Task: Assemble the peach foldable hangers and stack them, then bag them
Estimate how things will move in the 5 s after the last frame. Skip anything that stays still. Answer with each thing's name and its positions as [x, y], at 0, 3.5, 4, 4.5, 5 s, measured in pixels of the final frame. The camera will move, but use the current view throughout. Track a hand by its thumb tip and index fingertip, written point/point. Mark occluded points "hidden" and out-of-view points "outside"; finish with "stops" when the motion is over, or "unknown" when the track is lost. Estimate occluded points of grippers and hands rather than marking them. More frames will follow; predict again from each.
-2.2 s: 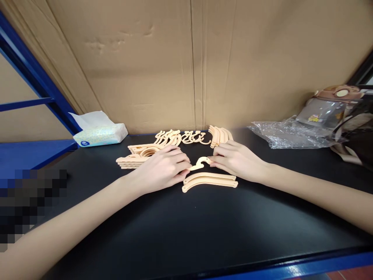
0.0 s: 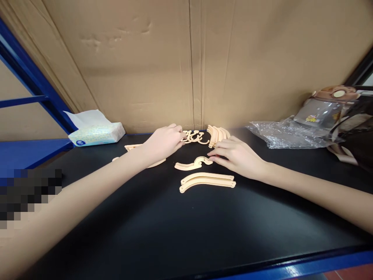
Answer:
right hand: [211, 158]/[210, 157] [227, 155]/[230, 158] [227, 156]/[230, 159] [219, 140]/[221, 152] [219, 147]/[217, 155]

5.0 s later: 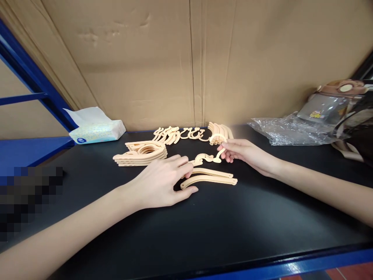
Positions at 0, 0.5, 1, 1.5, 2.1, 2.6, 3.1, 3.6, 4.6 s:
long peach hanger arm: [208, 179] [215, 179] [176, 160] [182, 166] [186, 173] stops
left hand: [195, 187]/[185, 182] [197, 170]/[190, 170] [187, 152]/[184, 166] [191, 163]/[185, 175] [198, 172]/[191, 180] [201, 171]/[194, 179] [203, 173]/[199, 177] [202, 175]/[204, 172] [201, 174]/[199, 174]
right hand: [220, 144]/[218, 152] [220, 146]/[216, 153] [220, 144]/[219, 154] [220, 144]/[221, 155] [216, 153]/[217, 158] [218, 150]/[216, 147] [215, 152]/[214, 148] [214, 156]/[216, 150] [214, 153]/[218, 144]

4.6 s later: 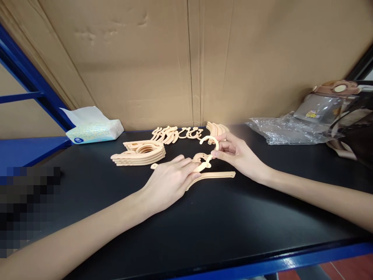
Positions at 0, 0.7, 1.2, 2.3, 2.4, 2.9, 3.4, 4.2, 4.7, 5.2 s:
peach hanger hook: [216, 144] [188, 137] [191, 142] [191, 147] [192, 147] [193, 149] [201, 149] [207, 150] [204, 149] [211, 163]
long peach hanger arm: [185, 171] [170, 180] [171, 183] [173, 189] [173, 189] [172, 188] [178, 189] [179, 180] [188, 186] [208, 183]
long peach hanger arm: [210, 175] [212, 170] [213, 168] [215, 168] [216, 168] [215, 170] [220, 174] [215, 151] [211, 146] [212, 155]
left hand: [199, 173]/[197, 173] [191, 154]/[196, 155] [191, 158]/[197, 157] [196, 164]/[201, 164] [197, 165]/[202, 165] [198, 167]/[202, 168] [202, 171]/[206, 174] [204, 180]/[194, 182] [210, 192]/[201, 184] [202, 187]/[210, 180]
right hand: [211, 153]/[215, 143] [213, 170]/[209, 173] [212, 170]/[218, 173] [212, 171]/[220, 169] [212, 172]/[220, 169] [209, 174]/[217, 171] [208, 180]/[230, 179] [211, 173]/[216, 159] [212, 172]/[211, 165] [226, 161]/[216, 161]

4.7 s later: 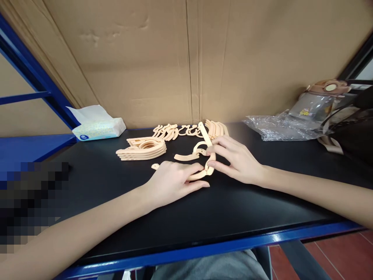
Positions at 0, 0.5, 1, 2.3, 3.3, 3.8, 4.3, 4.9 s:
peach hanger hook: [202, 144] [208, 156] [213, 163] [221, 149] [215, 146] [216, 146] [212, 155] [214, 146]
long peach hanger arm: [186, 177] [205, 174] [207, 173] [217, 161] [216, 166] [218, 162] [219, 169] [215, 166]
long peach hanger arm: [207, 141] [209, 149] [215, 157] [222, 144] [220, 139] [221, 141] [216, 152] [219, 138]
small peach hooked hanger extension: [193, 156] [193, 156] [193, 156] [191, 157] [189, 169] [190, 169] [184, 163] [188, 164]
left hand: [206, 182]/[199, 176] [200, 178]/[207, 172] [199, 175]/[206, 173] [188, 161]/[189, 159] [192, 170]/[195, 167] [187, 169]/[188, 169] [184, 167]/[185, 170] [195, 168]/[192, 168]
right hand: [209, 163]/[208, 158] [222, 155]/[212, 154] [219, 159]/[211, 160] [214, 161]/[221, 163] [215, 167]/[217, 169] [217, 165]/[217, 166] [208, 179]/[213, 174] [208, 170]/[205, 164]

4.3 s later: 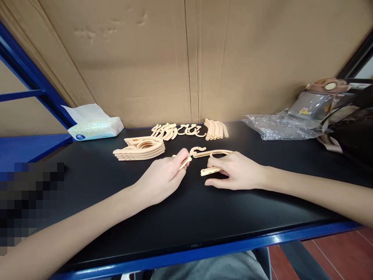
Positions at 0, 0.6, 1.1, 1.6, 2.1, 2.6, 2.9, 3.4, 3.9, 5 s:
peach hanger hook: [212, 155] [214, 146] [213, 147] [212, 147] [212, 150] [213, 150] [212, 150] [211, 150] [210, 150] [214, 147]
long peach hanger arm: [216, 152] [219, 137] [217, 139] [216, 138] [217, 142] stops
small peach hooked hanger extension: [183, 163] [188, 164] [190, 168] [190, 173] [190, 173] [192, 174] [192, 175] [191, 176] [191, 177] hidden
left hand: [183, 167]/[185, 170] [195, 168]/[191, 168] [193, 171]/[189, 175] [204, 176]/[189, 178] [201, 176]/[187, 177] [201, 176]/[188, 175] [203, 180]/[189, 174] [200, 176]/[188, 176] [194, 178]/[187, 179] [199, 174]/[190, 175]
right hand: [208, 179]/[213, 174] [208, 170]/[205, 164] [208, 173]/[203, 166] [208, 175]/[202, 167] [207, 173]/[208, 172] [208, 174]/[207, 170] [208, 175]/[207, 169] [208, 175]/[207, 170] [208, 176]/[205, 171] [202, 173]/[204, 172]

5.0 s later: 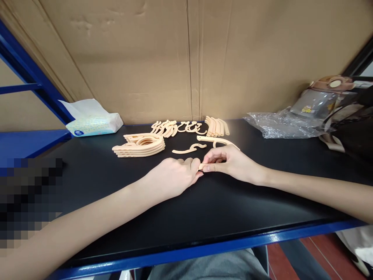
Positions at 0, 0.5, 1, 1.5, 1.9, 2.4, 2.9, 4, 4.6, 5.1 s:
peach hanger hook: [214, 145] [213, 145] [213, 145] [214, 143] [218, 140] [216, 142] [222, 139] [222, 140] [202, 167] [206, 150]
long peach hanger arm: [217, 165] [217, 165] [217, 165] [215, 166] [216, 168] [216, 170] [216, 172] [209, 170] [214, 203] [207, 170]
long peach hanger arm: [219, 140] [216, 141] [215, 141] [217, 140] [223, 134] [222, 135] [227, 129] [227, 138] [204, 157] [213, 140]
small peach hooked hanger extension: hidden hidden hidden [197, 173] [196, 173] [195, 173] [195, 174] [181, 159] [170, 144] [172, 148]
left hand: [199, 172]/[190, 173] [200, 172]/[189, 174] [198, 174]/[189, 178] [197, 173]/[192, 177] [196, 173]/[189, 178] [195, 177]/[189, 180] [201, 170]/[191, 189] [199, 170]/[183, 178] [183, 140]/[172, 150] [191, 148]/[192, 150]
right hand: [202, 170]/[204, 169] [202, 171]/[205, 170] [202, 172]/[204, 171] [203, 175]/[206, 171] [202, 178]/[211, 173] [203, 179]/[213, 177] [205, 184]/[211, 179] [207, 175]/[210, 177] [217, 203]/[220, 200] [208, 172]/[208, 171]

